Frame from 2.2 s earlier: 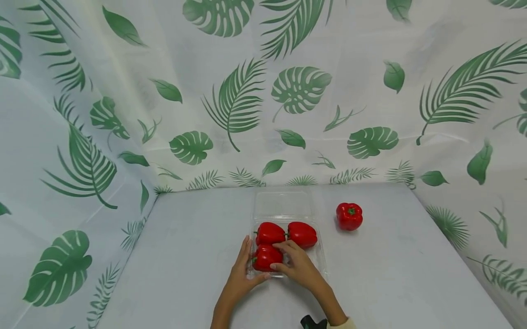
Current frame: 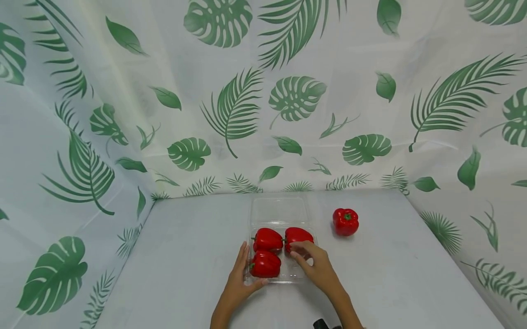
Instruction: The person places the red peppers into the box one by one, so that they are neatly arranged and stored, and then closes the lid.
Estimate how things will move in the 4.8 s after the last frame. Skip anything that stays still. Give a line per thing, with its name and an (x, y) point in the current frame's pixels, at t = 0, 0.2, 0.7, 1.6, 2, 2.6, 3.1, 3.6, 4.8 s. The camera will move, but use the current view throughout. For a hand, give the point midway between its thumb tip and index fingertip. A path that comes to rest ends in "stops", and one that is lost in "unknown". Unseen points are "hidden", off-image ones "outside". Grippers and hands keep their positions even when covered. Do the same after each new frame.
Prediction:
red bell pepper: (346, 222) (346, 222) (346, 222) (345, 220) (346, 221) (348, 225) (349, 226) (353, 230) (342, 233)
right hand: (300, 250) (315, 240) (351, 229) (350, 224) (353, 223) (358, 226) (362, 227) (360, 226) (349, 230)

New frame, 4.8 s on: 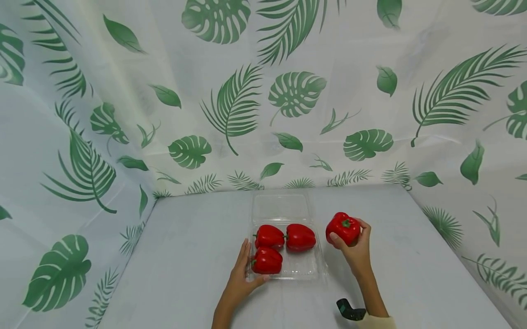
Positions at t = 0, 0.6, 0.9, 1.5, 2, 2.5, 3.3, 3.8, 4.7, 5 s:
red bell pepper: (343, 229) (341, 230) (339, 229) (329, 237) (314, 245) (306, 255) (302, 259) stops
right hand: (350, 227) (351, 222) (355, 224) (338, 229) (320, 239) (309, 252) (307, 259) stops

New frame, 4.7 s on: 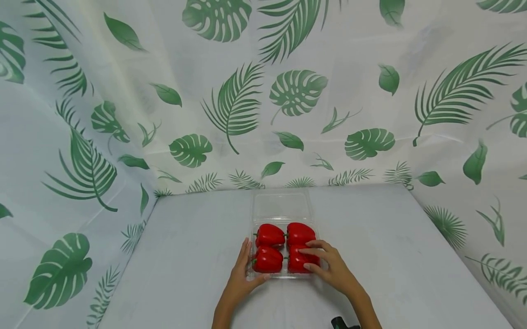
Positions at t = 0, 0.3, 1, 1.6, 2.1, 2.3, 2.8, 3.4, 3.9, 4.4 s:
right hand: (311, 258) (310, 257) (315, 246) (326, 237) (332, 222) (333, 220) (327, 214) (324, 210) stops

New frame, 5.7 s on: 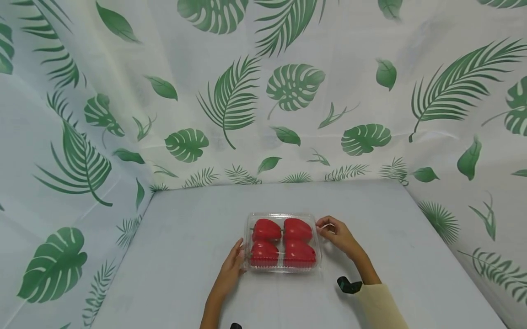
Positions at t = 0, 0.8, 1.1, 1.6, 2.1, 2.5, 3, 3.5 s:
right hand: (325, 227) (331, 246) (331, 267) (330, 269) (329, 265) (323, 234) unknown

